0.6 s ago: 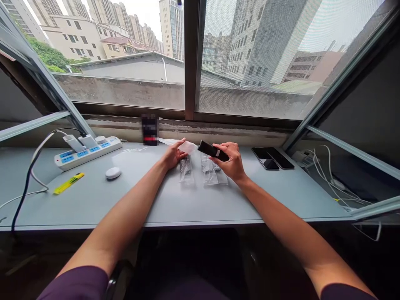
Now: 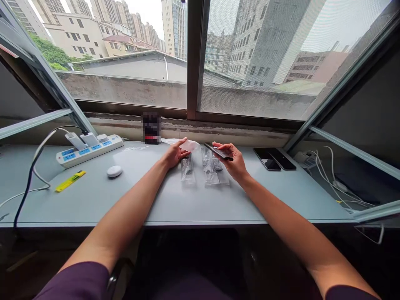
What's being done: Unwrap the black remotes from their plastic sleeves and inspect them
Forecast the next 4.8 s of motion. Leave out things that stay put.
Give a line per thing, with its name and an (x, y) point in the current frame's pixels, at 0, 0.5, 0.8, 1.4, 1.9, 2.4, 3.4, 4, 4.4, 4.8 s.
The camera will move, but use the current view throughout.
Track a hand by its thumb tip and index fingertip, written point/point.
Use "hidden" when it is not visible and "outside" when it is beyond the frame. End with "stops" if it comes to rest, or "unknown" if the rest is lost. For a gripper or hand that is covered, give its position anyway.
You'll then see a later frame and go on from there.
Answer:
black remote control: (218, 152) (217, 150) (213, 155) (213, 155) (212, 156) (209, 150) stops
left hand: (189, 138)/(187, 141) (189, 139)/(188, 141) (189, 139)/(188, 140) (188, 137)/(187, 137) (192, 140)/(193, 137) (192, 140)/(194, 135) (192, 137)/(196, 140) (196, 143)/(197, 138) (194, 140)/(202, 141) (195, 140)/(201, 138)
right hand: (215, 154)/(219, 151) (217, 150)/(217, 143) (213, 153)/(215, 150) (217, 154)/(215, 153) (215, 151)/(212, 152) (208, 146)/(205, 145) stops

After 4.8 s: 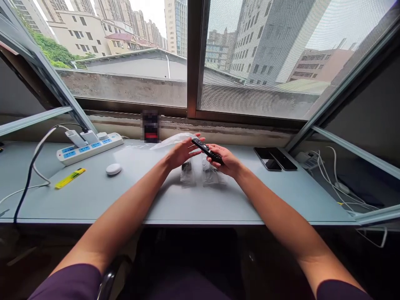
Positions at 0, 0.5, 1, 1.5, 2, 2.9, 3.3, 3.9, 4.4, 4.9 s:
black remote control: (208, 151) (206, 152) (204, 153) (197, 145) (195, 146) (185, 139) (192, 153) (196, 162) (199, 164) (199, 164)
clear plastic sleeve: (175, 139) (179, 138) (181, 138) (177, 140) (183, 143) (188, 139) (194, 155) (197, 166) (200, 168) (200, 168)
left hand: (193, 138)/(201, 136) (202, 147)/(206, 147) (200, 147)/(201, 141) (200, 146)/(199, 139) (200, 149)/(200, 140) (192, 141)/(192, 139) (193, 138)/(195, 146) (198, 153)/(194, 149) (203, 158)/(203, 153) (205, 164)/(209, 158)
right hand: (208, 148)/(206, 146) (206, 148)/(205, 148) (209, 146)/(208, 149) (213, 145)/(215, 145) (214, 144)/(217, 146) (217, 140)/(217, 142) (206, 147)/(203, 150) (200, 164)/(200, 158) (208, 157)/(207, 153) (214, 152)/(217, 148)

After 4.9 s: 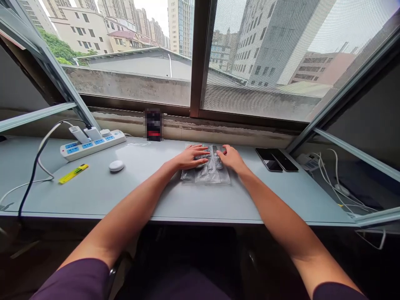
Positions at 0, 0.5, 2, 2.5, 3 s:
black remote control: (218, 159) (221, 155) (203, 150) (204, 150) (208, 156)
clear plastic sleeve: (221, 166) (221, 157) (201, 148) (199, 145) (177, 135)
left hand: (207, 163)/(211, 157) (207, 159)/(209, 154) (189, 132)/(192, 139) (192, 135)/(194, 141) (167, 125)/(168, 130)
right hand: (216, 152)/(218, 148) (223, 143)/(224, 139) (204, 160)/(204, 162) (204, 158)/(204, 159) (205, 156)/(208, 161)

